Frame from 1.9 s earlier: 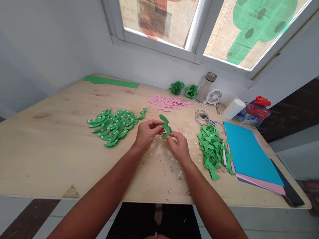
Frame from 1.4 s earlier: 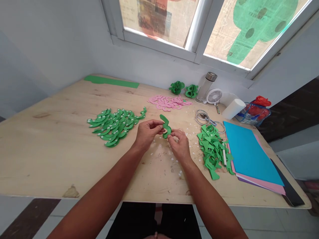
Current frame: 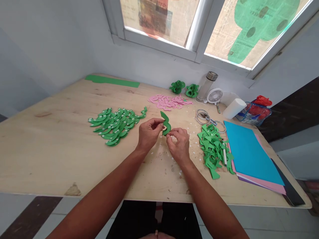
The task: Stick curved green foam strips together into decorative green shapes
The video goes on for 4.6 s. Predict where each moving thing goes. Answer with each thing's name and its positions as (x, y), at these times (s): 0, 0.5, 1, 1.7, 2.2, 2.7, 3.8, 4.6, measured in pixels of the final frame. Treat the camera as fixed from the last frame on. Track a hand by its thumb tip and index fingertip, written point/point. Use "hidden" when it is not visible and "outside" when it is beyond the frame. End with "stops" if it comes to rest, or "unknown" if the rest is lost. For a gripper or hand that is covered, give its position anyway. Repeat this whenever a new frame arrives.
right hand: (168, 136)/(166, 137) (167, 137)/(164, 138) (167, 137)/(164, 135) (171, 133)/(173, 129) (172, 132)/(174, 130) (171, 133)/(172, 129) stops

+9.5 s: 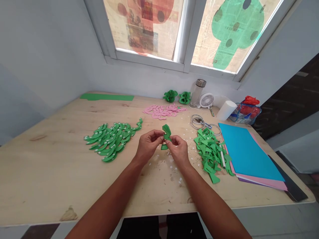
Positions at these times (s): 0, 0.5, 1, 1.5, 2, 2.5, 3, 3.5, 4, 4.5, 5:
layered curved green foam piece: (167, 136) (168, 137) (168, 137) (169, 141) (164, 145) (162, 149) (162, 151) (162, 151) (160, 152) (160, 152) (163, 148)
left hand: (166, 138)/(164, 135) (166, 138)/(164, 136) (167, 140)/(165, 138) (168, 140)/(167, 137) (162, 136)/(164, 128) (159, 139)/(161, 128) (159, 139)/(160, 128) (158, 138)/(159, 129) (158, 140)/(162, 134) (157, 140)/(161, 132) (158, 134)/(161, 134)
right hand: (166, 141)/(167, 143) (166, 142)/(165, 138) (167, 140)/(167, 137) (169, 139)/(167, 140) (164, 143)/(162, 144) (161, 146)/(159, 147) (161, 147)/(159, 147) (161, 147)/(158, 148) (160, 149)/(156, 149) (159, 150)/(157, 150) (162, 145)/(161, 147)

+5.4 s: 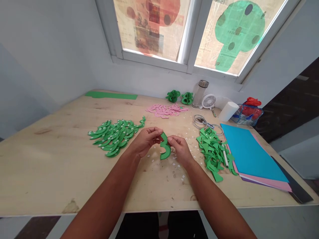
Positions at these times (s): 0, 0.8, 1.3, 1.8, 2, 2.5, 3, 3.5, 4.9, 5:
layered curved green foam piece: (165, 145) (171, 139) (169, 134) (169, 134) (169, 138) (171, 138) (173, 138) (173, 139) (170, 143) (171, 142)
curved green foam strip with white dots: (143, 122) (143, 122) (143, 122) (143, 122) (143, 122) (143, 122) (141, 120) (167, 136) (168, 147) (168, 146)
left hand: (164, 133)/(162, 136) (170, 136)/(168, 139) (170, 134)/(167, 135) (169, 135)/(167, 136) (169, 137)/(168, 139) (146, 128)/(147, 128) (141, 124)/(141, 126) (159, 144)/(161, 144) (164, 147)/(164, 147) (168, 146)/(168, 148)
right hand: (167, 139)/(165, 144) (172, 136)/(170, 137) (168, 139)/(168, 134) (169, 139)/(169, 135) (172, 136)/(170, 135) (174, 136)/(172, 136) (175, 135)/(173, 136) (175, 136)/(173, 134) (172, 138)/(170, 138) (172, 138)/(171, 138)

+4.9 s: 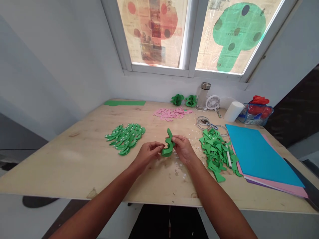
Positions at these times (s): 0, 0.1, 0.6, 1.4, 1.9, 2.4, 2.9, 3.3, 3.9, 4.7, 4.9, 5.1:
curved green foam strip with white dots: (168, 146) (168, 146) (168, 143) (171, 137) (170, 137) stops
left hand: (164, 147)/(166, 147) (168, 146)/(169, 148) (166, 141)/(164, 144) (169, 136)/(168, 139) (169, 136)/(167, 138) (169, 136)/(167, 139) (169, 137)/(167, 139) (170, 137)/(166, 138) stops

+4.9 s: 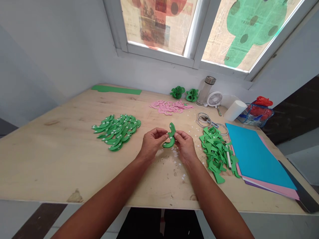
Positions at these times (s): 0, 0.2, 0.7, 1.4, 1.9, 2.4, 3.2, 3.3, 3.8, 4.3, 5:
layered curved green foam piece: (172, 135) (172, 136) (171, 136) (172, 136) (171, 137) (172, 137) (170, 139) (169, 140) (165, 144) (164, 145) (172, 137)
curved green foam strip with white dots: (171, 135) (171, 136) (170, 136) (171, 135) (170, 137) (171, 137) (170, 139) (168, 140) (165, 144) (164, 145) (171, 136)
left hand: (172, 136)/(167, 134) (172, 136)/(168, 134) (172, 137)/(168, 135) (171, 136)/(167, 135) (171, 137)/(168, 136) (172, 138)/(168, 136) (171, 134)/(169, 132) (170, 133)/(169, 131) (166, 132)/(165, 135) (164, 132)/(162, 135) (176, 142)/(173, 140)
right hand: (174, 133)/(173, 133) (174, 134)/(173, 133) (174, 134)/(172, 133) (175, 133)/(172, 134) (170, 136)/(170, 135) (172, 135)/(170, 136) (171, 136)/(170, 137) (169, 136)/(168, 138) (166, 139)/(165, 141) (164, 141)/(164, 142) (174, 134)/(174, 134)

